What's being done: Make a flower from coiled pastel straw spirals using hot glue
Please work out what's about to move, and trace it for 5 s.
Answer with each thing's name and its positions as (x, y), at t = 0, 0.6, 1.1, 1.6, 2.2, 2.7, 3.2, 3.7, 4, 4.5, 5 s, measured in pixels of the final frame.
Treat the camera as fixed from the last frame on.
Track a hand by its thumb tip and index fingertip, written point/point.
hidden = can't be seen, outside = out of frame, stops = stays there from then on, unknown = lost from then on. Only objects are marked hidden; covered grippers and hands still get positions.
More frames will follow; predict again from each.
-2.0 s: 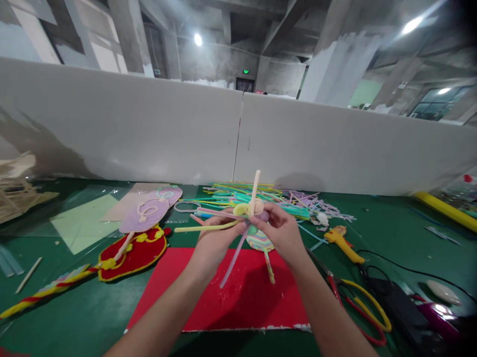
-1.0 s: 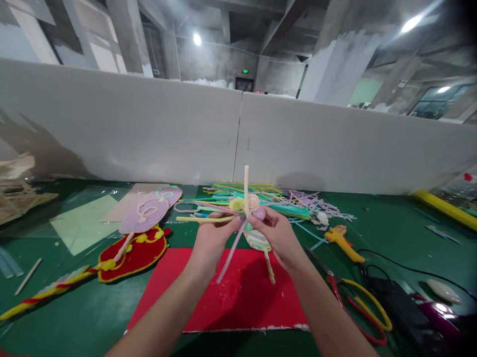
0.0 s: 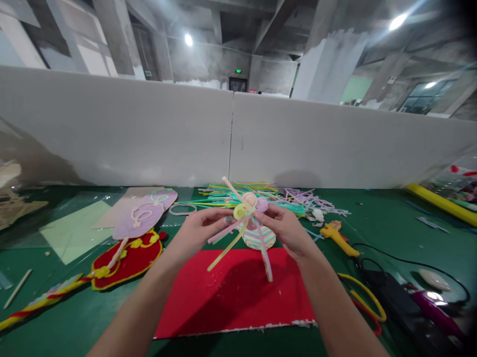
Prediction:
pastel spiral flower with loose stems: (250, 209) (246, 212) (247, 212) (249, 218) (248, 227) (275, 234) (258, 261) (249, 226) (248, 222) (245, 224) (248, 219)
left hand: (231, 219)/(236, 215) (242, 228)/(248, 219) (240, 223)/(241, 223) (240, 224)/(245, 228) (243, 231)/(243, 225) (229, 209)/(232, 203) (250, 252)/(256, 237) (244, 225)/(240, 213) (242, 230)/(248, 209) (240, 232)/(244, 219) (238, 220)/(238, 206)
right hand: (256, 214)/(250, 208) (253, 217)/(247, 209) (251, 219)/(245, 210) (252, 225)/(246, 221) (254, 234)/(248, 230) (274, 230)/(276, 227) (263, 254)/(258, 252) (259, 219)/(250, 219) (251, 221)/(250, 223) (248, 226)/(246, 229) (250, 222)/(248, 217)

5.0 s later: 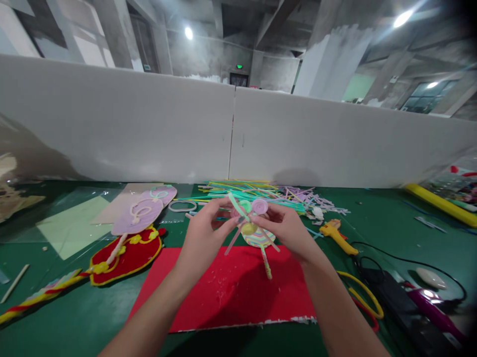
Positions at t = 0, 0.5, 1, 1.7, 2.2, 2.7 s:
left hand: (239, 217)/(238, 203) (241, 220)/(237, 217) (240, 217)/(234, 216) (240, 214)/(237, 213) (230, 219)/(239, 217) (240, 225)/(242, 217)

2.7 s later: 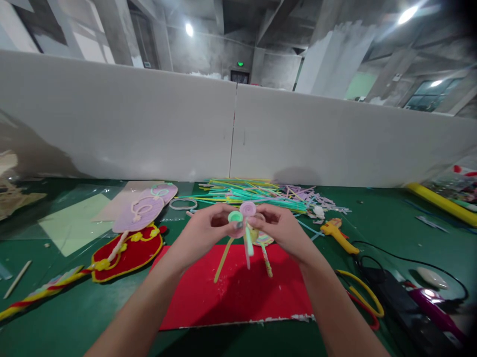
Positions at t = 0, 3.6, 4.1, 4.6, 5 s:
pastel spiral flower with loose stems: (245, 219) (253, 228) (253, 227) (250, 225) (245, 219)
left hand: (241, 223)/(243, 215) (251, 227)/(256, 231) (252, 232)/(255, 232) (248, 230)/(252, 228) (244, 222)/(244, 222)

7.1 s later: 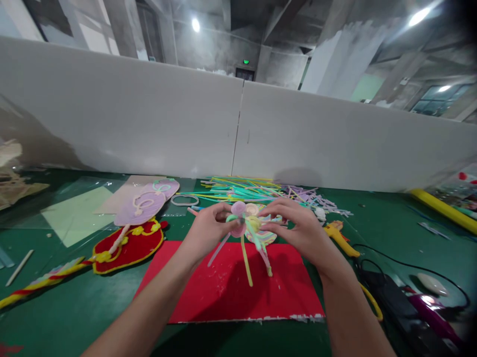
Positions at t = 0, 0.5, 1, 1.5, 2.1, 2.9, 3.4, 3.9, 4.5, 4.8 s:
pastel spiral flower with loose stems: (244, 218) (249, 226) (250, 229) (246, 219) (247, 220) (247, 222) (253, 230) (247, 212) (250, 204) (252, 202)
left hand: (243, 223)/(240, 216) (249, 236)/(246, 230) (248, 235)/(246, 227) (243, 219)/(242, 217) (238, 213)/(240, 221) (242, 216)/(237, 227) (249, 228)/(254, 227) (242, 219)/(238, 217) (237, 213)/(244, 209) (237, 212)/(242, 207)
right hand: (262, 227)/(258, 220) (250, 230)/(246, 232) (246, 225)/(249, 225) (250, 223)/(254, 211) (247, 224)/(261, 228) (248, 227)/(248, 226) (258, 234)/(255, 233) (266, 214)/(265, 189) (253, 210)/(247, 203) (257, 206)/(254, 207)

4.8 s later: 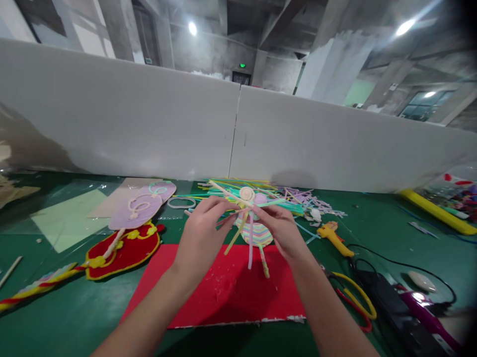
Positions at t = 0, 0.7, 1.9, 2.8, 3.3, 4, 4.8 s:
left hand: (234, 214)/(239, 209) (238, 215)/(241, 215) (237, 209)/(237, 205) (242, 221)/(242, 213) (242, 217)/(240, 211) (238, 213)/(243, 210) (244, 210)/(242, 206)

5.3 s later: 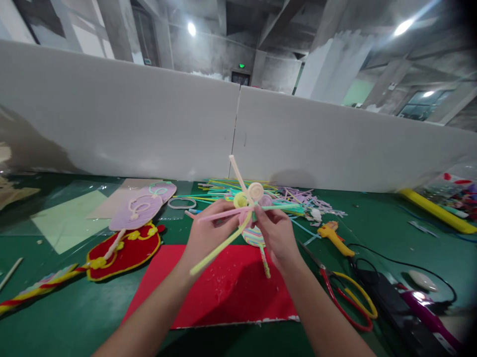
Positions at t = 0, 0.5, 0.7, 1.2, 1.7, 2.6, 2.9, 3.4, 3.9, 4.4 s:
pastel spiral flower with loose stems: (252, 203) (250, 212) (250, 214) (238, 204) (243, 207) (247, 210) (248, 211) (248, 209) (248, 215) (257, 206)
left hand: (246, 214)/(246, 213) (239, 217)/(245, 214) (240, 219)/(241, 225) (232, 209)/(229, 214) (238, 212)/(234, 215) (236, 214)/(236, 215) (236, 215)/(241, 214) (238, 216)/(244, 215) (237, 216)/(241, 215) (218, 200)/(225, 190)
right hand: (255, 209)/(253, 210) (257, 214)/(256, 222) (256, 218)/(253, 223) (249, 213)/(241, 207) (249, 208)/(248, 199) (247, 212)/(250, 210) (249, 213)/(254, 215) (253, 209)/(254, 209) (252, 218)/(255, 218) (263, 209)/(264, 208)

